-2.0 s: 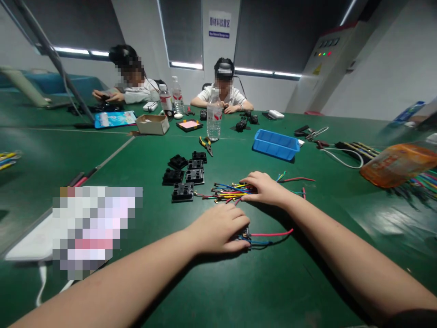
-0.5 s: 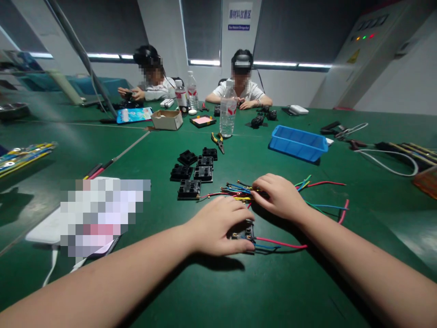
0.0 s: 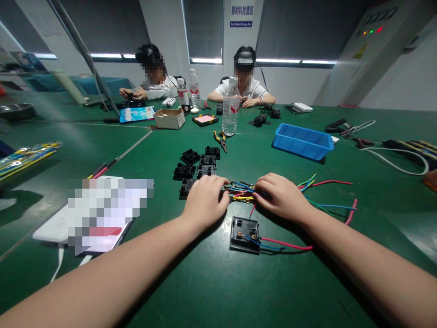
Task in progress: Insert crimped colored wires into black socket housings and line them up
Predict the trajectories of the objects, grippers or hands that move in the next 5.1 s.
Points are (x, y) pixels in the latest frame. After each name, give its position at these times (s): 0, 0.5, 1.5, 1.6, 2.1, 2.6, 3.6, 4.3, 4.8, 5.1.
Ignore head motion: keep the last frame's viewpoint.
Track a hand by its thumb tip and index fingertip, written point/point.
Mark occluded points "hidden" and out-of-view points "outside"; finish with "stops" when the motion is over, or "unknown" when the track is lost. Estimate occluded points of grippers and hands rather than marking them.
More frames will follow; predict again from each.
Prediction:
blue crimped wire: hidden (255, 187) (262, 183) (260, 185) (254, 183) (254, 185) (258, 199) (265, 196) (267, 200) (269, 199)
left hand: (226, 192)/(228, 186) (229, 189)/(229, 176) (233, 194)/(234, 193) (233, 193)/(233, 193) (211, 172)/(212, 173) (203, 167)/(204, 172) (211, 168)/(210, 173) (218, 176)/(217, 177) (227, 183)/(224, 187) (226, 183)/(223, 186)
right hand: (256, 193)/(256, 193) (260, 193)/(258, 194) (267, 188)/(262, 188) (265, 188)/(261, 188) (262, 189)/(257, 186) (262, 192)/(261, 192) (260, 205)/(266, 203) (267, 197)/(275, 195) (267, 201)/(276, 198) (266, 202)/(277, 199)

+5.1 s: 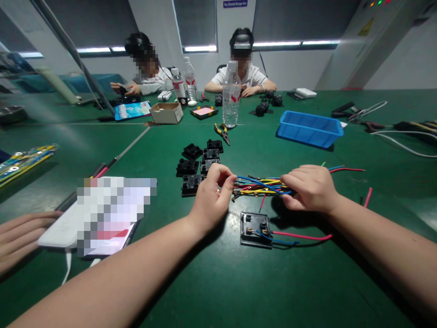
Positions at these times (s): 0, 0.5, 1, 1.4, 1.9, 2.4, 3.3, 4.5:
blue crimped wire: (281, 191) (275, 192) (277, 190) (279, 188) (280, 184) (282, 190) (270, 192) (287, 213)
left hand: (234, 177)/(232, 180) (228, 188)/(229, 188) (233, 190)/(234, 190) (234, 193)/(237, 191) (232, 190)/(236, 187) (229, 186)/(231, 182) (235, 194)/(242, 194) (253, 220)/(252, 214)
right hand: (277, 194)/(287, 190) (274, 197)/(290, 197) (282, 193)/(286, 193) (283, 190)/(286, 188) (287, 189)/(283, 184) (285, 190)/(281, 187) (288, 195)/(270, 189) (292, 220)/(275, 215)

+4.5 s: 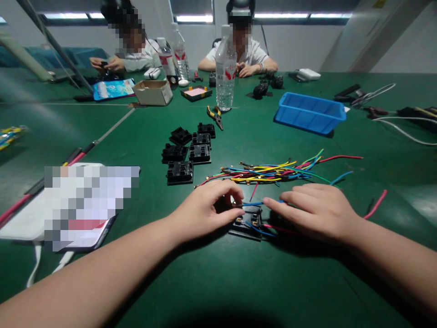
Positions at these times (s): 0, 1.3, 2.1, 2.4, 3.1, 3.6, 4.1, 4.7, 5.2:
blue crimped wire: (279, 203) (269, 204) (278, 206) stops
left hand: (241, 211)/(240, 204) (235, 207)/(237, 204) (237, 206)/(236, 207) (237, 206)/(236, 207) (235, 208)/(235, 208) (220, 202)/(231, 204) (224, 205)/(234, 208) (226, 209)/(233, 213) (226, 211)/(233, 212)
right hand: (283, 210)/(265, 204) (288, 215)/(268, 204) (284, 218)/(267, 206) (283, 215)/(267, 205) (283, 214)/(266, 203) (284, 215)/(267, 204) (283, 216)/(266, 204) stops

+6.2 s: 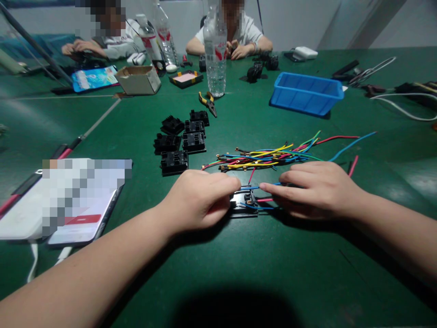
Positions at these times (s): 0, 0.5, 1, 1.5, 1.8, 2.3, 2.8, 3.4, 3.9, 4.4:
black socket housing with red and blue leads: (242, 201) (242, 201) (242, 201) (242, 201) (242, 201) (242, 201) (240, 204) (239, 202) (234, 196) (235, 186)
blue crimped wire: (276, 184) (277, 184) (278, 184) (277, 185) (277, 186) (260, 189) (260, 189) (261, 187) (269, 190) (268, 195)
left hand: (224, 197)/(233, 198) (222, 187)/(230, 186) (232, 190)/(233, 191) (231, 187)/(233, 189) (233, 187)/(234, 188) (236, 187)/(242, 188) (241, 200)/(243, 189) (240, 218)/(243, 192) (243, 216)/(249, 179) (241, 199)/(244, 167)
right hand: (280, 202)/(261, 187) (279, 200)/(261, 187) (282, 198)/(262, 186) (280, 200)/(263, 189) (280, 201)/(262, 190) (281, 203)/(261, 192) (280, 204)/(261, 191) (278, 201)/(263, 188) (276, 203)/(270, 193) (278, 195)/(268, 189)

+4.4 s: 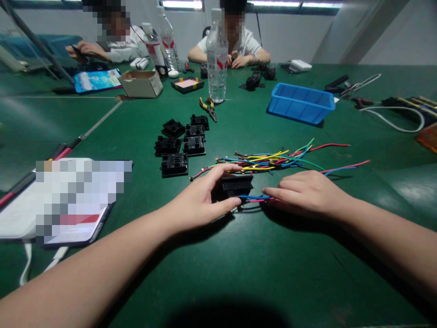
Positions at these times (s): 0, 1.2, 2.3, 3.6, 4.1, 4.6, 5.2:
black socket housing with red and blue leads: (234, 188) (236, 197) (235, 201) (236, 206) stops
blue crimped wire: (265, 198) (264, 201) (267, 196) (264, 192) (257, 194) stops
left hand: (239, 201)/(242, 170) (240, 213)/(249, 188) (239, 201)/(238, 190) (242, 204)/(238, 196) (240, 203)/(229, 200) (240, 203)/(228, 202) (238, 200)/(226, 200)
right hand: (274, 198)/(265, 192) (275, 198)/(264, 193) (276, 195)/(266, 191) (275, 208)/(260, 190) (276, 210)/(256, 193) (277, 209)/(255, 195) (276, 207)/(256, 191)

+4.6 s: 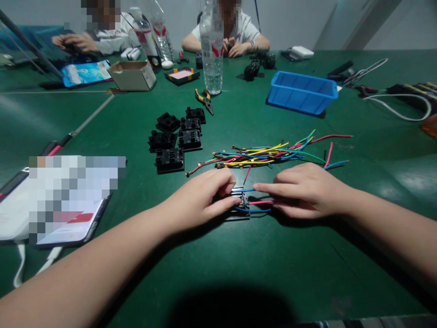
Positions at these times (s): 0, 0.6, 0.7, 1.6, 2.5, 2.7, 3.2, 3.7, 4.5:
left hand: (238, 199)/(225, 198) (235, 196)/(223, 196) (235, 196)/(222, 196) (234, 196)/(224, 196) (234, 196)/(223, 194) (234, 196)/(223, 194) (236, 198)/(225, 194) (239, 208)/(231, 191) (239, 208)/(240, 189)
right hand: (276, 204)/(253, 190) (274, 201)/(254, 186) (274, 198)/(255, 184) stops

